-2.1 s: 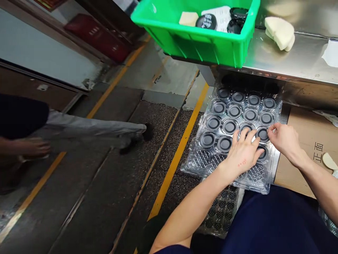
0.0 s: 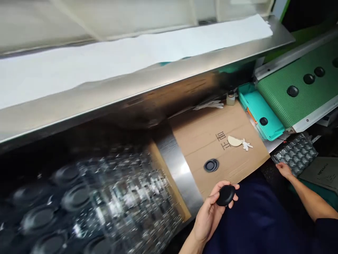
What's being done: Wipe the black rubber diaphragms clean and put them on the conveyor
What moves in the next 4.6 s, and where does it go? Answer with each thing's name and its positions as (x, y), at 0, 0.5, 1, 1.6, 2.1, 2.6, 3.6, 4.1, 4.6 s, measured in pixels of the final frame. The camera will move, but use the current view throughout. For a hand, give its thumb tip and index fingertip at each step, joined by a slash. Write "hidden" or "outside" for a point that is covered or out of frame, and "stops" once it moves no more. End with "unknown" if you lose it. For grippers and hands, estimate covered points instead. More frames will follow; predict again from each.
black rubber diaphragm: (226, 195) (260, 162) (246, 155) (241, 150) (239, 148) (248, 142) (243, 184) (237, 183) (223, 182)
orange air blow gun: hidden hidden hidden (269, 170) (287, 162) (287, 143) (253, 178) (253, 175) (274, 167)
left hand: (220, 189)/(230, 184) (262, 152)/(263, 155) (244, 149)/(251, 148) (237, 144)/(245, 143) (234, 144)/(242, 141) (241, 137)/(251, 133) (240, 178)/(244, 176) (239, 176)/(242, 176) (212, 177)/(223, 169)
right hand: (276, 163)/(279, 165) (275, 143)/(276, 143) unknown

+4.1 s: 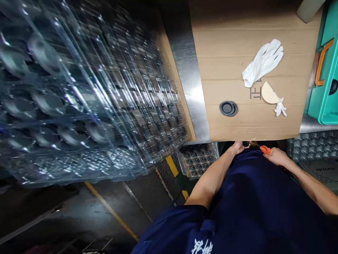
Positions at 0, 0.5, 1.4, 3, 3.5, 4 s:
black rubber diaphragm: (244, 145) (236, 146) (253, 147) (251, 163) (247, 165) (42, 95)
orange air blow gun: (266, 150) (291, 156) (312, 156) hidden hidden (327, 144)
left hand: (248, 137)/(251, 138) (227, 132)/(245, 133) (251, 132)/(262, 135) (256, 176)/(259, 150) (252, 179)/(250, 164) (75, 96)/(42, 71)
right hand: (264, 155)/(268, 159) (284, 151)/(286, 155) (308, 152)/(309, 150) unknown

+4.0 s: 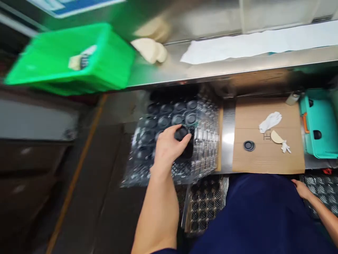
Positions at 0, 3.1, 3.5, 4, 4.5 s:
black rubber diaphragm: hidden (298, 134) (271, 136) (280, 145) (259, 148)
cream half-round sponge: (276, 137) (287, 121) (285, 124) stops
left hand: (191, 133)/(184, 126) (302, 133)/(296, 129) (277, 136)/(276, 132) (285, 145)/(285, 143) (259, 148)/(260, 146)
right hand: (292, 184)/(288, 181) (281, 126)/(280, 123) (282, 123)/(285, 120) stops

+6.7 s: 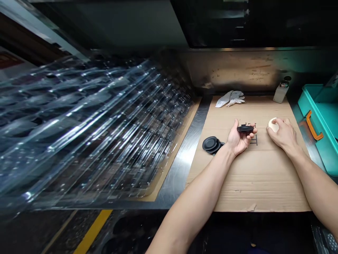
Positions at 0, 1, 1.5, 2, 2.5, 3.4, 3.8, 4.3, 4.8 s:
black rubber diaphragm: (245, 129) (265, 157) (265, 154) (263, 149) (253, 128) (257, 138) (258, 137) (259, 137) (255, 129)
cream half-round sponge: (273, 125) (276, 132) (277, 135) stops
small white wiping rag: hidden hidden (290, 79) (287, 80) (282, 79) hidden hidden hidden (278, 121)
left hand: (237, 120)/(254, 123) (271, 140)/(281, 161) (268, 134)/(281, 151) (263, 129)/(279, 145) (247, 117)/(259, 122) (252, 120)/(262, 137) (254, 120)/(263, 138) (255, 120)/(265, 138) (268, 135)/(252, 115)
right hand: (270, 128)/(273, 123) (231, 103)/(230, 102) (293, 79)/(291, 80) (290, 83)/(287, 86) (280, 82)/(281, 82) (260, 131)/(260, 133) (261, 130)/(260, 132) (261, 131)/(259, 132) (275, 118)/(273, 119)

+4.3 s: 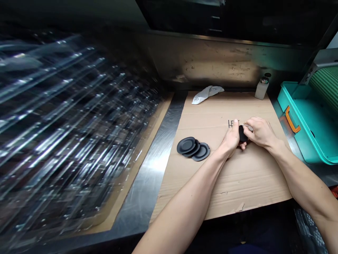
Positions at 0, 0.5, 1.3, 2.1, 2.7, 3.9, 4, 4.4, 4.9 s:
black rubber diaphragm: (243, 134) (238, 126) (236, 133) (243, 138) (231, 129) (234, 125) (232, 124) (234, 126) (233, 128)
cream half-round sponge: (261, 131) (261, 131) (261, 131) (261, 131) (261, 131) (231, 129) (242, 118) (238, 135) (238, 122)
small white wiping rag: hidden (262, 116) (252, 124) (263, 119) (270, 116) (277, 130) stops
left hand: (239, 117)/(249, 135) (252, 131)/(235, 111) (228, 121)/(245, 129) (237, 120)/(247, 141) (223, 118)/(241, 124) (227, 120)/(238, 118) (226, 120)/(235, 117) (229, 121)/(239, 120) (230, 123)/(239, 120)
right hand: (245, 128)/(243, 129) (258, 114)/(257, 115) (245, 124)/(244, 126) (244, 129)/(242, 130) (265, 113)/(264, 113) (233, 133)/(231, 127) (239, 129)/(238, 121) (240, 131)/(236, 131) (239, 125)/(238, 126)

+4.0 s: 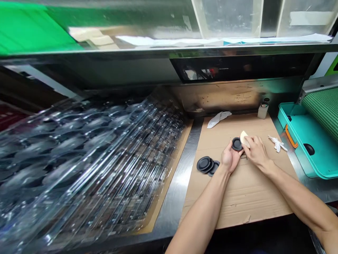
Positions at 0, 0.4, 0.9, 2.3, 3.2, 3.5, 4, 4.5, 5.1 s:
black rubber diaphragm: (237, 144) (239, 146) (238, 147) (239, 147) (227, 136) stops
black rubber diaphragm: hidden hidden hidden outside outside outside (299, 125) (240, 144) (240, 146)
cream half-round sponge: (245, 139) (242, 154) (242, 142) (255, 145) (259, 157) stops
small white wiping rag: (278, 144) (278, 144) (278, 144) (278, 144) hidden hidden hidden (264, 133) (257, 135)
left hand: (232, 141)/(239, 137) (235, 142)/(243, 140) (236, 142)/(244, 140) (233, 141)/(242, 142) (248, 125)/(241, 122) outside/(336, 102) (290, 119)/(290, 120) (234, 140)/(243, 138) (234, 140)/(245, 139)
right hand: (243, 148)/(242, 140) (244, 149)/(241, 149) (243, 144)/(243, 144) (256, 142)/(255, 142) (263, 138)/(262, 136) (265, 139)/(261, 136) (266, 137)/(262, 136) (262, 134)/(259, 134) (256, 135)/(256, 135)

